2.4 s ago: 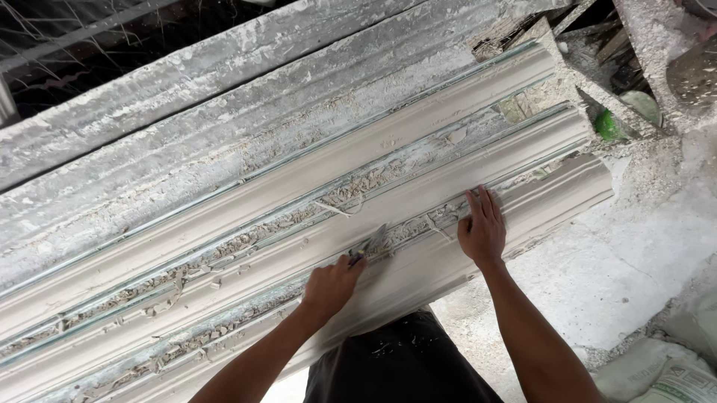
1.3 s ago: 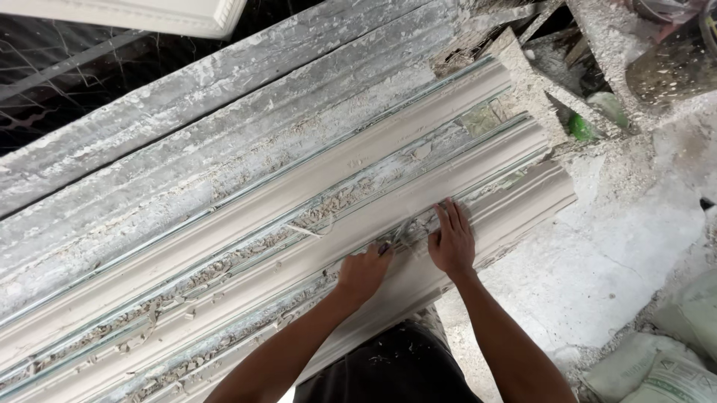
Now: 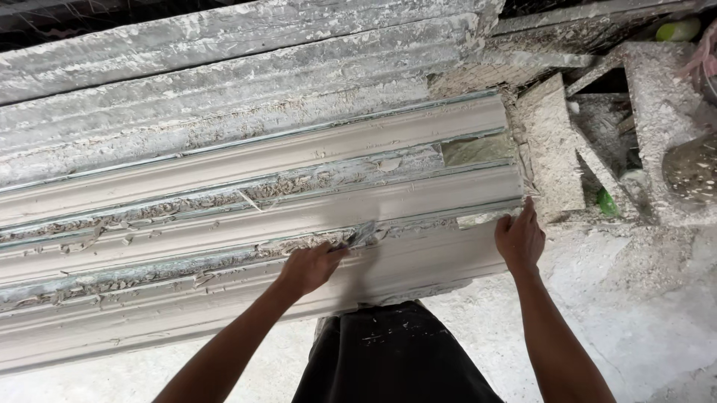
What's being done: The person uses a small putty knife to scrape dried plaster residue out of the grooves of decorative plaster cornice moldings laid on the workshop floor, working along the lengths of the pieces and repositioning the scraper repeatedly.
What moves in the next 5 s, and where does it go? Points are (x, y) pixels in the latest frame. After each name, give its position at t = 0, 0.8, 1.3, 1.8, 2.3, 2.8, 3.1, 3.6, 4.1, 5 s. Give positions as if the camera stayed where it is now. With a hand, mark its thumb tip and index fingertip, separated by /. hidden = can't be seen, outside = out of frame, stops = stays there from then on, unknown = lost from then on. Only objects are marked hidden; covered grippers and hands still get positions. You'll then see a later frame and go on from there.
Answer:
small putty knife: (354, 238) (394, 239) (393, 235) (420, 230) (460, 226) (483, 225) (481, 225) (499, 223) (437, 167) (456, 160)
left hand: (335, 261)/(344, 250) (379, 255)/(389, 244) (379, 252)/(388, 241) (403, 249)/(416, 237) (457, 250)/(464, 237) (476, 243)/(475, 237) (477, 247)/(480, 236) (479, 246)/(486, 230) (421, 185)/(426, 167) (439, 177)/(449, 157)
right hand: (507, 217)/(529, 196) (504, 220)/(517, 208) (504, 218)/(518, 199) (503, 216)/(518, 200) (505, 221)/(511, 207) (507, 223)/(514, 206) (507, 227)/(512, 211) (502, 222)/(516, 208) (540, 180)/(516, 175) (567, 136)/(564, 136)

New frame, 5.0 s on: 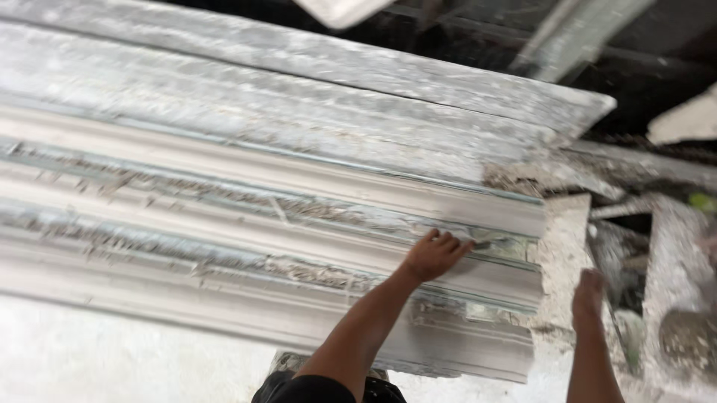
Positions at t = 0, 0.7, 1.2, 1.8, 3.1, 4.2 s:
small putty knife: (479, 244) (196, 238) (3, 233) (5, 171) outside (19, 178)
left hand: (457, 252)/(475, 238) (176, 274)/(187, 256) outside/(2, 253) outside outside outside/(18, 169)
right hand: (588, 261)/(583, 259) (220, 251)/(212, 256) (41, 250)/(52, 247) (5, 192)/(23, 175) outside (74, 246)/(108, 247)

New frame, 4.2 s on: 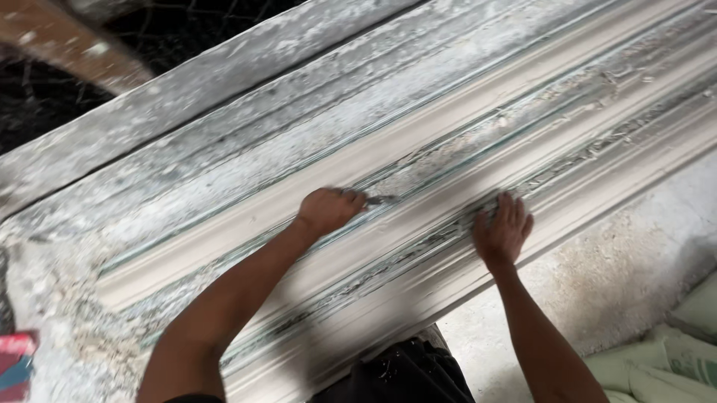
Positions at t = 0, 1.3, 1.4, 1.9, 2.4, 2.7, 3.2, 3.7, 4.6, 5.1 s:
small putty knife: (375, 201) (400, 163) (434, 147) (482, 115) (548, 102) (485, 146) (530, 117) (584, 79) (588, 89) (572, 99)
left hand: (363, 210)/(358, 199) (402, 172)/(393, 156) (425, 157)/(420, 140) (480, 129)/(463, 119) (530, 108)/(529, 105) (472, 150)/(476, 141) (508, 125)/(510, 120) (566, 84)/(564, 84) (588, 93)/(590, 82) (563, 103)/(564, 94)
right hand: (482, 207)/(505, 188) (560, 157)/(573, 137) (554, 162)/(564, 142) (551, 171)/(558, 151) (647, 117)/(653, 97) (644, 125)/(653, 105) (642, 122)/(650, 102) (633, 124)/(640, 105) outside outside

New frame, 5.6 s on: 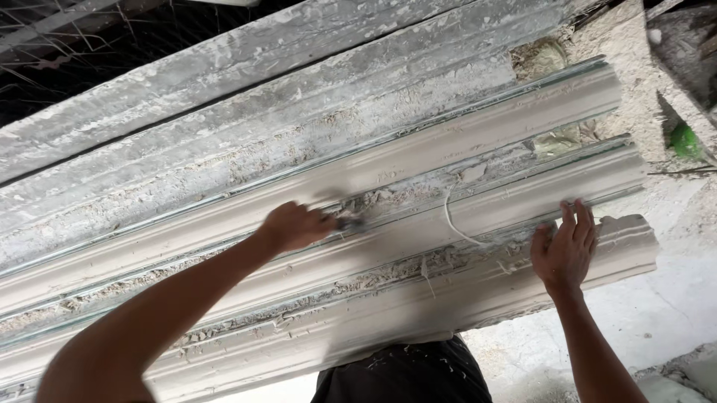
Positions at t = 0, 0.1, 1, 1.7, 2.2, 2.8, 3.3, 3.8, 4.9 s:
small putty knife: (346, 223) (333, 229) (552, 152) (483, 168) (278, 296) outside outside outside outside
left hand: (321, 231)/(328, 223) (314, 235)/(319, 226) (521, 151)/(525, 150) (475, 184)/(462, 171) (295, 313)/(289, 308) outside outside/(188, 402) outside outside
right hand: (544, 226)/(566, 204) (540, 226)/(563, 205) (518, 229)/(540, 209) (532, 216)/(550, 195) (435, 175)/(435, 153) (235, 325)/(234, 321) (167, 364)/(172, 362) (99, 355)/(101, 355) (9, 374)/(1, 352)

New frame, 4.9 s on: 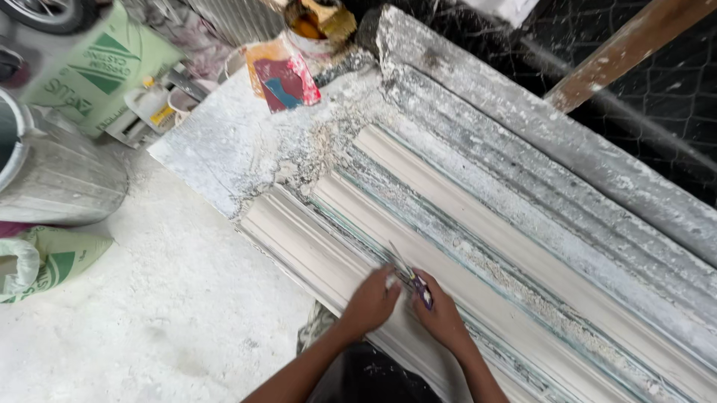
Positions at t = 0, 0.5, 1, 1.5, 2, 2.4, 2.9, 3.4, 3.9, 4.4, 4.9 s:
small putty knife: (411, 276) (394, 282) (408, 292) (392, 282) (370, 267) (351, 251) (372, 266) (352, 247) (334, 236) (321, 202) (318, 199)
left hand: (399, 281)/(392, 264) (371, 274)/(378, 259) (388, 286)/(386, 280) (361, 267)/(362, 253) (369, 275)/(369, 271) (347, 252)/(348, 240) (346, 251)/(347, 240) (337, 241)/(338, 224) (320, 244)/(317, 241) (306, 198)/(324, 202) (300, 183)/(321, 198)
right hand: (414, 298)/(417, 272) (393, 293)/(396, 273) (408, 302)/(408, 280) (386, 288)/(387, 267) (377, 282)/(379, 261) (359, 268)/(364, 250) (361, 264)/(359, 247) (354, 262)/(357, 243) (388, 310)/(395, 295) (455, 336)/(481, 338) (458, 339)/(483, 343)

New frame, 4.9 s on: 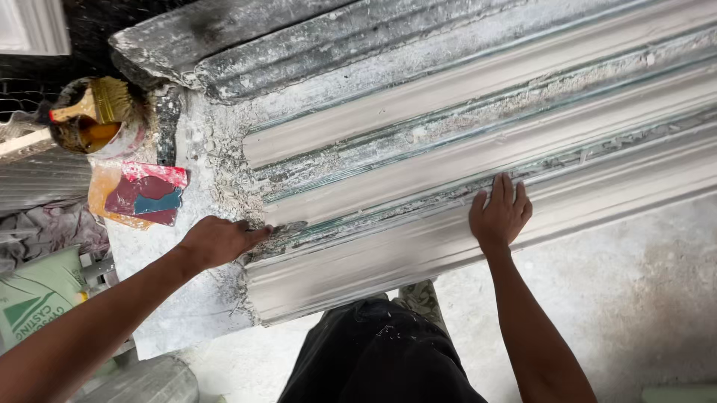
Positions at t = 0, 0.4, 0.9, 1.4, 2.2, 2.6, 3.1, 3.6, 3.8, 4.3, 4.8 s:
small putty knife: (281, 228) (337, 216) (344, 213) (365, 209) (440, 182) (465, 171) (438, 179) (469, 176) (447, 182) (500, 168) (483, 174)
left hand: (254, 237)/(282, 224) (299, 230)/(323, 215) (315, 226)/(335, 212) (344, 223)/(359, 205) (412, 190)/(431, 178) (442, 176)/(443, 171) (430, 184)/(428, 176) (453, 182)/(449, 178) (439, 189)/(436, 183) (470, 184)/(481, 168) (472, 185)/(487, 167)
right hand: (481, 190)/(500, 171) (486, 191)/(502, 172) (485, 190)/(500, 172) (482, 192)/(497, 175) (479, 197)/(496, 175) (465, 200)/(493, 178) (570, 157)/(597, 135) (572, 162)/(595, 142) (574, 164)/(595, 144) (572, 166)/(594, 147) (569, 170)/(591, 151)

